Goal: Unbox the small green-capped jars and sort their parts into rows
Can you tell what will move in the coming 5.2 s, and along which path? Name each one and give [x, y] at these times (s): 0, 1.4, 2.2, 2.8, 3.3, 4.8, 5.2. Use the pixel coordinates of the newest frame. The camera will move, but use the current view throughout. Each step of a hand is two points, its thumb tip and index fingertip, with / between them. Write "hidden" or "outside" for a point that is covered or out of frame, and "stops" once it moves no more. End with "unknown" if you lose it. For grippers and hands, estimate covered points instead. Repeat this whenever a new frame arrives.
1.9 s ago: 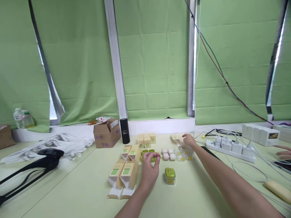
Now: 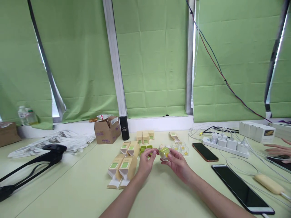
green jar cap: [165, 152] [159, 155] [151, 150] [152, 150] [152, 151] [164, 151] [165, 152]
clear plastic jar body: [163, 156] [165, 159] [182, 144] [187, 155] [187, 155] [189, 159] [189, 159]
pale pink jar insert: hidden hidden [155, 151] [157, 152] [156, 152] [168, 151] [166, 153]
left hand: [157, 151]/[159, 152] [156, 151]/[154, 153] [151, 146]/[148, 150] [152, 147]/[149, 150] [152, 148]/[149, 151] [153, 149]/[154, 157] [154, 149]/[153, 153]
right hand: [169, 155]/[164, 150] [163, 162]/[163, 152] [185, 149]/[181, 141] [198, 158]/[189, 152] [197, 156]/[189, 148] [167, 152]/[164, 149] [169, 150]/[166, 152]

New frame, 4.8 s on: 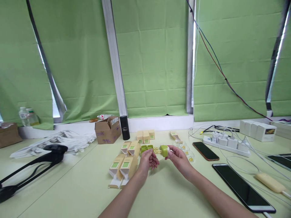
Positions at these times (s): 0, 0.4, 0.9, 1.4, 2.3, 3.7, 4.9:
green jar cap: [164, 151] [166, 151] [161, 156] [161, 157] hidden hidden [161, 154]
pale pink jar insert: [169, 150] [167, 153] [164, 155] [164, 156] [163, 156] [163, 156] [173, 147]
left hand: [153, 148]/[154, 157] [155, 149]/[154, 153] [162, 154]/[161, 150] [163, 156]/[164, 151] [163, 155]/[163, 153] [163, 155]/[163, 155] [161, 156]/[160, 149]
right hand: [168, 151]/[164, 149] [169, 150]/[166, 151] [166, 158]/[162, 153] [166, 160]/[161, 152] [167, 159]/[161, 153] [167, 160]/[160, 153] [175, 145]/[172, 145]

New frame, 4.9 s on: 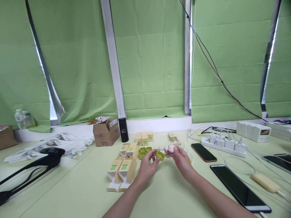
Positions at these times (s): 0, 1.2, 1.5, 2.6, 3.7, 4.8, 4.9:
green jar cap: [160, 156] [156, 151] [156, 151] [156, 151] [161, 155] [164, 156] [164, 156]
pale pink jar insert: [171, 148] [171, 153] [169, 156] [169, 156] hidden hidden hidden
left hand: [160, 158]/[158, 150] [156, 153]/[153, 147] [156, 153]/[153, 147] [156, 153]/[153, 147] [158, 153]/[160, 160] [160, 157]/[160, 153] [160, 156]/[160, 153]
right hand: [174, 147]/[170, 147] [175, 156]/[170, 150] [176, 159]/[170, 158] [176, 158]/[169, 156] [163, 163]/[162, 149] [164, 161]/[163, 151] [164, 161]/[163, 151]

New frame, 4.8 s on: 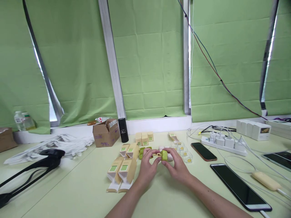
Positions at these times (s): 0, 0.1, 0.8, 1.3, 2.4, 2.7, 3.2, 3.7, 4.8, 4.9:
green jar cap: [164, 156] [164, 156] [163, 157] [163, 157] [162, 157] [162, 159] [163, 160] [163, 159] [159, 154] [157, 153]
left hand: [160, 157]/[160, 153] [160, 156]/[160, 153] [158, 157]/[160, 159] [158, 157]/[160, 159] [161, 163]/[161, 151] [162, 165]/[163, 154] [163, 166]/[165, 155] [163, 164]/[164, 155] [158, 159]/[158, 150] [156, 158]/[155, 148]
right hand: [164, 161]/[163, 151] [164, 161]/[162, 151] [163, 162]/[161, 152] [162, 162]/[160, 152] [166, 161]/[161, 155] [168, 159]/[161, 159] [168, 158]/[165, 162] [169, 158]/[167, 163] [169, 157]/[166, 161] [169, 156]/[166, 160]

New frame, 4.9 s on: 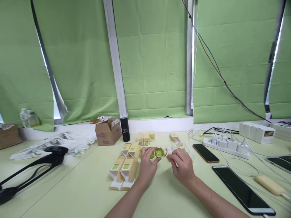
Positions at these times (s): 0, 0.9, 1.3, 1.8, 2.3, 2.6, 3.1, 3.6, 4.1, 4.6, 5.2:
green jar cap: [159, 153] [151, 148] [151, 147] [150, 148] [151, 154] [152, 157] stops
small yellow plastic ring: [166, 154] [158, 157] [159, 158] [159, 158] [159, 158] [159, 158] [159, 158] [159, 158] [159, 158] [159, 158] hidden
left hand: [158, 157]/[157, 148] [150, 150]/[148, 145] [149, 146]/[149, 151] [149, 146]/[149, 151] [152, 157]/[153, 157] [152, 160]/[153, 161] [152, 163]/[154, 164] [152, 163]/[152, 164] [152, 162]/[152, 161] [145, 149]/[148, 149] [162, 165]/[163, 168]
right hand: [172, 156]/[168, 160] [161, 157]/[160, 161] [165, 166]/[162, 169] [162, 175]/[161, 180] [162, 176]/[161, 179] [162, 175]/[161, 179] [162, 175]/[160, 179] [162, 176]/[161, 179] [162, 176]/[161, 179] [164, 172]/[161, 174] [159, 139]/[157, 136]

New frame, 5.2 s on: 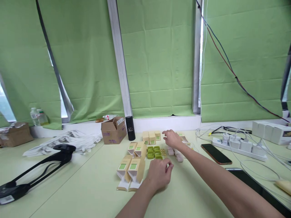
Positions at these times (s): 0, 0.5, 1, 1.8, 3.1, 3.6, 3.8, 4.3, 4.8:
small beige box with green label: [158, 136] [158, 136] [161, 135] [174, 167] [176, 166] [176, 164] [175, 158] [177, 157] [175, 156]
left hand: [171, 166]/[172, 169] [167, 163]/[168, 165] [163, 156]/[165, 157] [164, 164]/[169, 155] [165, 169]/[169, 152] [174, 169]/[170, 157] [174, 164]/[170, 152] [175, 162]/[175, 155] [176, 162]/[178, 159]
right hand: [166, 138]/[163, 135] [161, 139]/[157, 131] [163, 136]/[162, 132] [179, 170]/[176, 158] [186, 158]/[183, 155] [185, 156]/[183, 153] [184, 155]/[183, 153] [184, 161]/[181, 152] [184, 163]/[181, 152]

